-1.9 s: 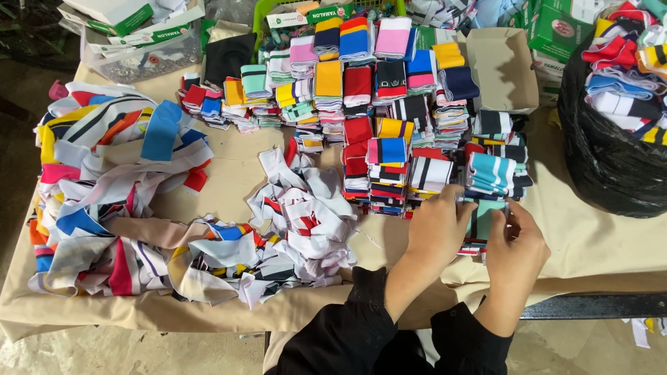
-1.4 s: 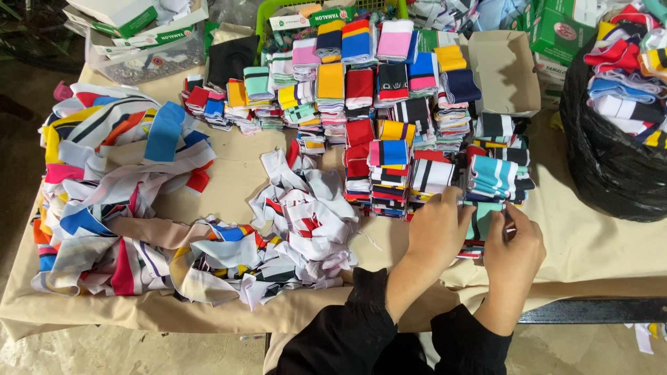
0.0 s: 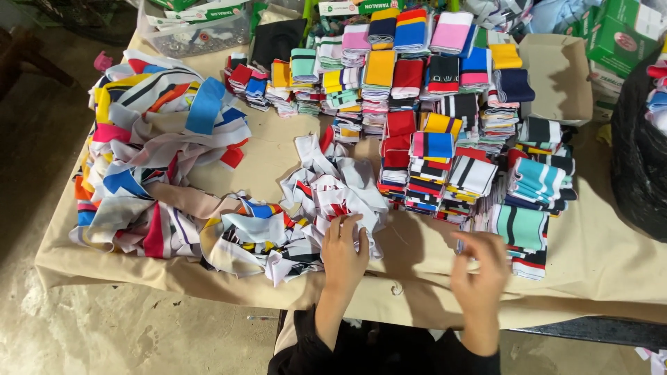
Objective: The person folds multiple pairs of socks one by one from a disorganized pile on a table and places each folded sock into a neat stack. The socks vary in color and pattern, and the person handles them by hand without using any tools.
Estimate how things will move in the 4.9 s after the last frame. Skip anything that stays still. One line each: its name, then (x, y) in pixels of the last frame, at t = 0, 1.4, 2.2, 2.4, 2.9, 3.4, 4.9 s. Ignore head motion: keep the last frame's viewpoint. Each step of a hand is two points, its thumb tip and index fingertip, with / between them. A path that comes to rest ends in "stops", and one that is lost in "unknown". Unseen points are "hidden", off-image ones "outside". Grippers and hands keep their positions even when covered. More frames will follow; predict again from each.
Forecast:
mint green sock with black stripe: hidden hidden (365, 243) (372, 242) (379, 258) (427, 235) (389, 234)
left hand: (361, 230)/(360, 217) (310, 220)/(296, 213) (347, 249)/(355, 226) (337, 241)/(351, 224) (371, 245)/(385, 232) (322, 207)/(331, 201) (387, 236)/(393, 248)
right hand: (466, 249)/(455, 235) (391, 244)/(380, 237) (467, 252)/(469, 251) (460, 243)/(462, 240) (392, 253)/(391, 256) (512, 254)/(522, 254) (421, 256)/(417, 247)

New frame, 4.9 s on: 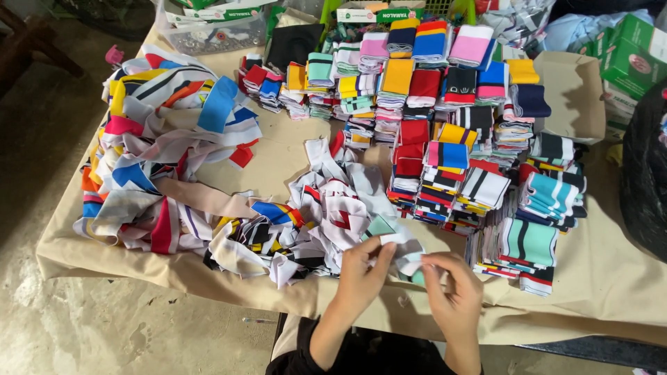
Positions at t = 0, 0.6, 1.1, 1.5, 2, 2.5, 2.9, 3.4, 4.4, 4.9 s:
mint green sock with black stripe: (396, 243) (400, 256) (405, 261) (402, 255) (413, 253) (406, 259) (407, 256) (408, 257) (406, 251) (432, 236)
left hand: (394, 244)/(399, 257) (403, 261)/(407, 252) (401, 262)/(408, 254) (396, 254)/(396, 248) (404, 262)/(401, 258) (403, 260)/(402, 264) (401, 260)/(401, 266) (393, 254)/(398, 246) (402, 255)/(407, 252) (421, 238)/(427, 223)
right hand: (426, 266)/(423, 257) (410, 260)/(406, 252) (413, 272)/(408, 256) (414, 261)/(409, 258) (428, 250)/(425, 241) (423, 263)/(423, 247) (419, 267)/(421, 255) (424, 265)/(421, 256) (425, 256)/(421, 247) (447, 253)/(445, 238)

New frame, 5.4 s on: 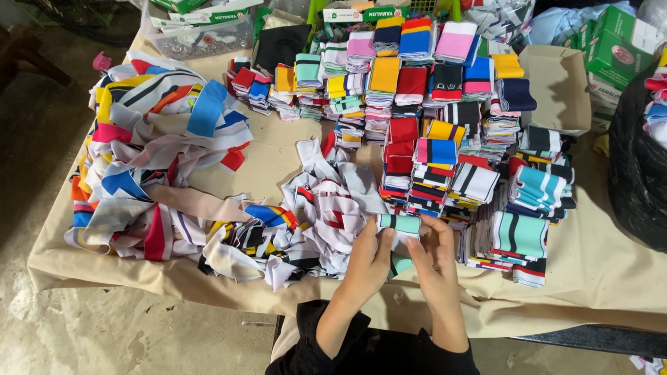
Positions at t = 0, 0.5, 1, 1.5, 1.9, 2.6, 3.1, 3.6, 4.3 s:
mint green sock with black stripe: (399, 234) (403, 228) (403, 229) (399, 232) (403, 238) (405, 233) (399, 231) (404, 243) (398, 255)
left hand: (391, 228)/(396, 219) (407, 240)/(404, 220) (393, 238)/(401, 219) (391, 239)/(395, 215) (392, 243)/(404, 224) (394, 244)/(405, 233) (387, 235)/(392, 240) (397, 246)/(396, 240) (378, 236)/(376, 231)
right hand: (412, 240)/(421, 218) (407, 243)/(404, 222) (413, 239)/(410, 222) (414, 238)/(419, 229) (422, 238)/(415, 238) (420, 234)/(421, 237) (416, 243)/(419, 219) (408, 256)/(403, 236) (424, 246)/(402, 247)

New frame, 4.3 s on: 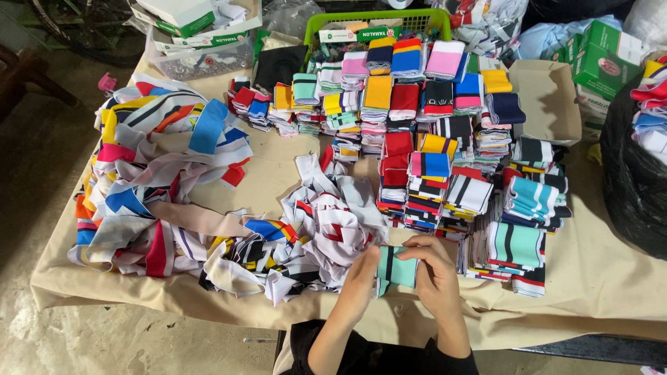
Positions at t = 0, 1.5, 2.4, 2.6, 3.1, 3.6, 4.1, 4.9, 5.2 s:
mint green sock with black stripe: (396, 268) (380, 243) (381, 243) (385, 239) (383, 245) (384, 250) (384, 242) (501, 256) (524, 244)
left hand: (375, 249)/(374, 243) (368, 215)/(382, 215) (379, 229)/(380, 216) (379, 234)/(382, 221) (374, 241)/(381, 225) (359, 226)/(379, 228) (387, 245)/(382, 223) (379, 243)/(383, 229) (378, 244)/(383, 234)
right hand: (421, 258)/(400, 259) (402, 228)/(391, 234) (385, 239)/(389, 246) (397, 235)/(389, 237) (393, 244)/(389, 232) (401, 240)/(388, 240) (397, 244)/(394, 246) (513, 254)/(514, 246) (537, 236)/(543, 262)

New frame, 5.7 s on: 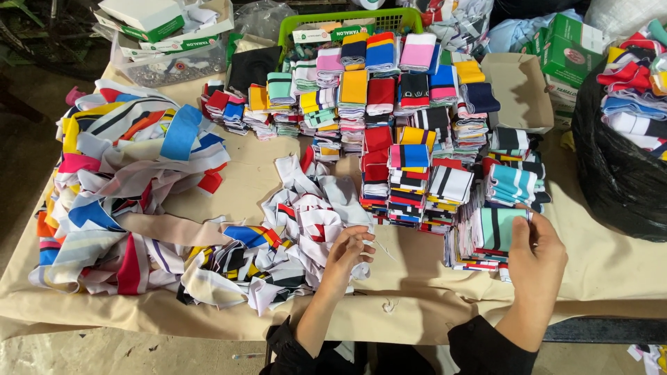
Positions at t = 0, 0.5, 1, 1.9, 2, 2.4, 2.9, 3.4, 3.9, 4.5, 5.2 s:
white sock with red and black stripes: hidden hidden hidden hidden hidden hidden (320, 239) (364, 255) (366, 260) (402, 241) (371, 262)
left hand: (362, 241)/(367, 232) (352, 239)/(357, 230) (342, 229)/(321, 211) (325, 239)/(330, 216) (311, 235)/(308, 216) (300, 229)/(293, 222) (350, 252)/(344, 237) (354, 252)/(367, 245) (338, 249)/(354, 240) (303, 251)/(317, 222) (327, 232)/(331, 231)
right hand: (524, 222)/(517, 213) (519, 225)/(540, 207) (384, 250)/(375, 239) (366, 245)/(362, 245) (363, 247)/(358, 247) (361, 249)/(355, 248) (369, 247)/(362, 240) (386, 237)/(383, 246) (374, 255)/(375, 248) (455, 239)/(451, 243) (408, 258)/(402, 239)

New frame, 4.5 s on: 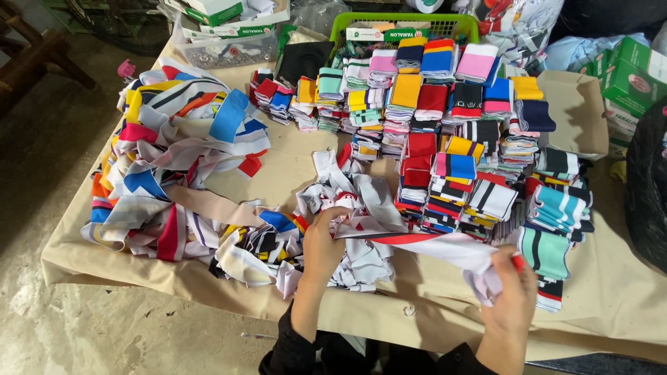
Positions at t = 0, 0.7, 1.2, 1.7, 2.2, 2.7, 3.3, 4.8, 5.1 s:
white sock with red and black stripes: (438, 248) (402, 264) (381, 261) (394, 259) (389, 256) (381, 232) (370, 224) (361, 229) (374, 243)
left hand: (333, 243)/(351, 216) (361, 227)/(363, 228) (374, 247)/(384, 245) (393, 265)/(391, 252) (372, 248)/(371, 248) (382, 226)/(372, 212) (365, 222)/(357, 205) (324, 204)/(312, 193) (366, 230)/(363, 217)
right hand: (495, 254)/(490, 258) (442, 266)/(437, 246) (380, 272)/(370, 249) (403, 253)/(404, 256) (409, 248)/(415, 235) (398, 252)/(413, 218) (391, 262)/(384, 248) (416, 269)/(418, 272) (417, 262)/(416, 251)

